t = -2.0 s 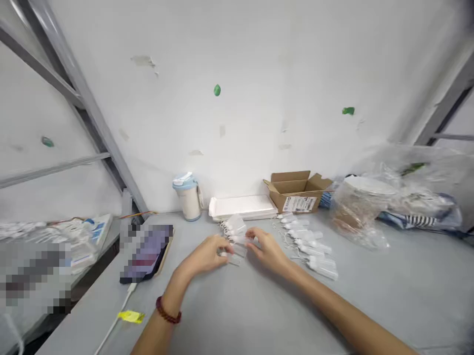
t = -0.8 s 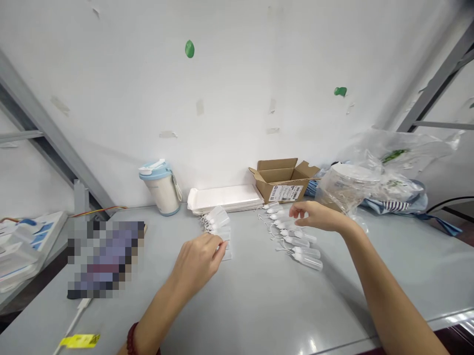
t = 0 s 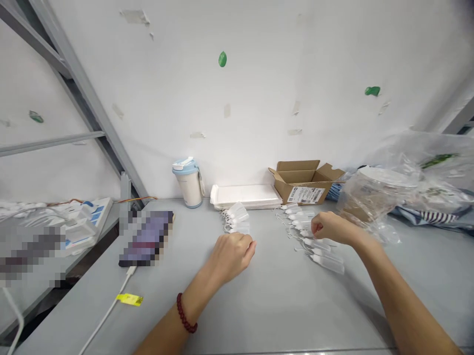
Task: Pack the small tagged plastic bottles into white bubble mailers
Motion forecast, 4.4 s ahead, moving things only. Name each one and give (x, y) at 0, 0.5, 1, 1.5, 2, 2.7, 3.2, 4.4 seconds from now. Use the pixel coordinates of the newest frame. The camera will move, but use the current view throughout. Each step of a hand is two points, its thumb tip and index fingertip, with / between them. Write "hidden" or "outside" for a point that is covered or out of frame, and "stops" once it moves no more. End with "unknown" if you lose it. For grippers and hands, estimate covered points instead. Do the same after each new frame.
small clear bottle with white cap and tag: (311, 235) (326, 239) (268, 228) (265, 232) (263, 232) stops
left hand: (251, 241)/(246, 251) (251, 241)/(246, 251) (254, 228)/(249, 217) (249, 230)/(248, 235) (248, 226)/(246, 234) (247, 224)/(245, 234) (246, 223)/(247, 233) (253, 231)/(250, 240)
right hand: (321, 235)/(320, 238) (333, 244)/(329, 240) (264, 237)/(264, 237) (262, 234)/(259, 235) (262, 233)/(257, 234) (262, 235)/(256, 235) (264, 234)/(257, 235) (266, 236)/(262, 241)

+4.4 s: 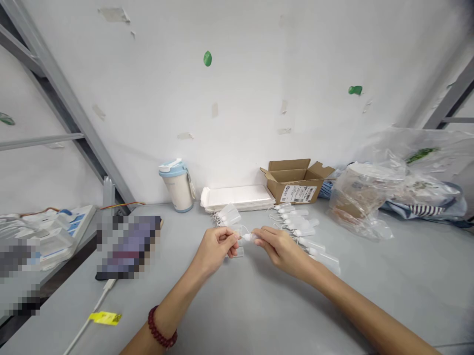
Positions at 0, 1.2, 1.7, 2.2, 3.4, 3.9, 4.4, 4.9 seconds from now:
small clear bottle with white cap and tag: (253, 238) (252, 236) (234, 229) (235, 228) hidden hidden hidden hidden
small clear bottle with white cap and tag: (298, 221) (298, 221) (299, 221) (300, 222) (256, 226) stops
left hand: (243, 234)/(241, 244) (244, 235)/(239, 245) (223, 228)/(222, 233) (224, 229)/(226, 226) (237, 232)/(241, 228) (237, 227)/(239, 232) (240, 229)/(240, 238) (241, 227)/(239, 236)
right hand: (257, 238)/(253, 244) (257, 235)/(249, 236) (295, 209)/(293, 210) (306, 226)/(294, 222) (266, 225)/(262, 221) (268, 222)/(264, 219) (268, 224)/(263, 220) (267, 226)/(262, 221)

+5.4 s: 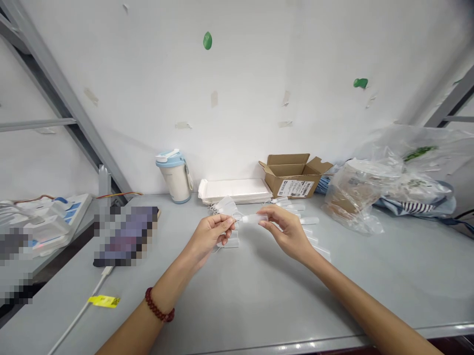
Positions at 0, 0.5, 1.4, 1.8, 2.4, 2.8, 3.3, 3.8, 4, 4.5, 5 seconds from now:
small clear bottle with white cap and tag: (253, 218) (248, 222) (245, 224) (248, 219) (237, 225) (231, 229) (232, 228) (232, 228) hidden hidden hidden
small clear bottle with white cap and tag: (308, 221) (308, 221) (308, 221) (308, 221) (308, 221) (308, 221) (311, 223) (311, 217) (296, 208) (251, 228) (254, 227)
left hand: (235, 218)/(235, 228) (234, 218)/(233, 226) (234, 218)/(233, 228) (232, 218)/(231, 226) (226, 219)/(220, 227) (220, 226)/(214, 231) (241, 258)/(240, 260) (237, 254)/(240, 250) (240, 254)/(241, 251) (240, 231)/(241, 232) (239, 227)/(236, 236)
right hand: (262, 221)/(258, 216) (260, 223)/(255, 219) (259, 228)/(252, 226) (259, 223)/(253, 219) (263, 221)/(256, 218) (306, 209)/(293, 209) (322, 221)/(309, 220) (312, 217)/(306, 216) (295, 210)/(292, 209) (254, 232)/(247, 226) (257, 231)/(250, 225)

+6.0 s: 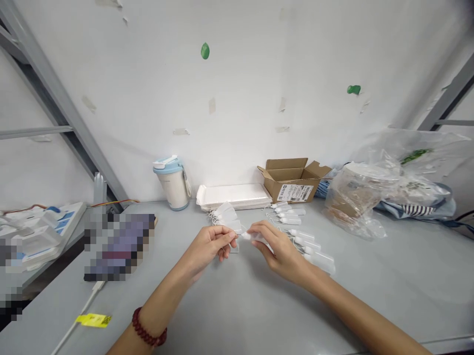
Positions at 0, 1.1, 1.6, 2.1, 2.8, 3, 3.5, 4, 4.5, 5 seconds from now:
left hand: (239, 232)/(237, 243) (236, 229)/(237, 239) (235, 229)/(236, 239) (237, 231)/(239, 240) (235, 230)/(237, 240) (236, 230)/(236, 240) (237, 232)/(237, 242) (241, 237)/(240, 249) stops

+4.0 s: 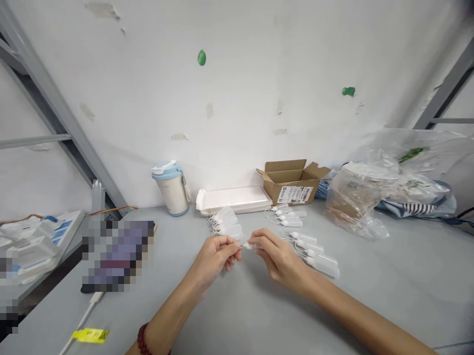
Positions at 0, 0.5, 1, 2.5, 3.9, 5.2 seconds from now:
small clear bottle with white cap and tag: (253, 246) (251, 247) (249, 247) (231, 239) hidden hidden
small clear bottle with white cap and tag: (292, 223) (292, 223) (292, 223) (297, 226) (252, 240) (252, 248)
left hand: (243, 242)/(242, 255) (242, 244)/(243, 258) (241, 242)/(240, 257) (215, 233)/(211, 247) (238, 236)/(240, 245) (241, 244)/(238, 258)
right hand: (261, 249)/(247, 246) (259, 249)/(245, 246) (259, 251)/(244, 247) (296, 227)/(292, 223) (259, 232)/(256, 238) (252, 245)/(252, 259)

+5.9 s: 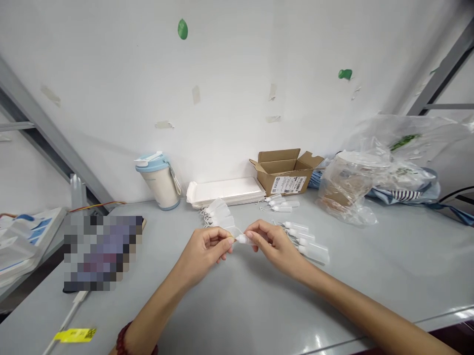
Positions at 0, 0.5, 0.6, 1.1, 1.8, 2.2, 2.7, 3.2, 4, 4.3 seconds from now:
small clear bottle with white cap and tag: (247, 239) (249, 237) (249, 238) (216, 211) (220, 219) (225, 222) hidden hidden hidden hidden
small clear bottle with white cap and tag: (282, 208) (282, 208) (282, 208) (282, 208) (284, 209) (288, 206) (259, 215) (256, 226) (254, 228) (252, 228)
left hand: (237, 239)/(234, 250) (236, 237)/(236, 248) (238, 238)/(237, 249) (206, 214)/(205, 218) (204, 211)/(204, 213) (219, 220)/(219, 217) (228, 228)/(227, 218) (233, 230)/(234, 235) (235, 227)/(239, 239) (234, 227)/(239, 240)
right hand: (247, 232)/(247, 240) (250, 229)/(254, 241) (249, 231)/(251, 241) (287, 207)/(282, 206) (284, 211)/(280, 208) (283, 206)/(280, 204) (264, 210)/(260, 221) (260, 218)/(253, 228) stops

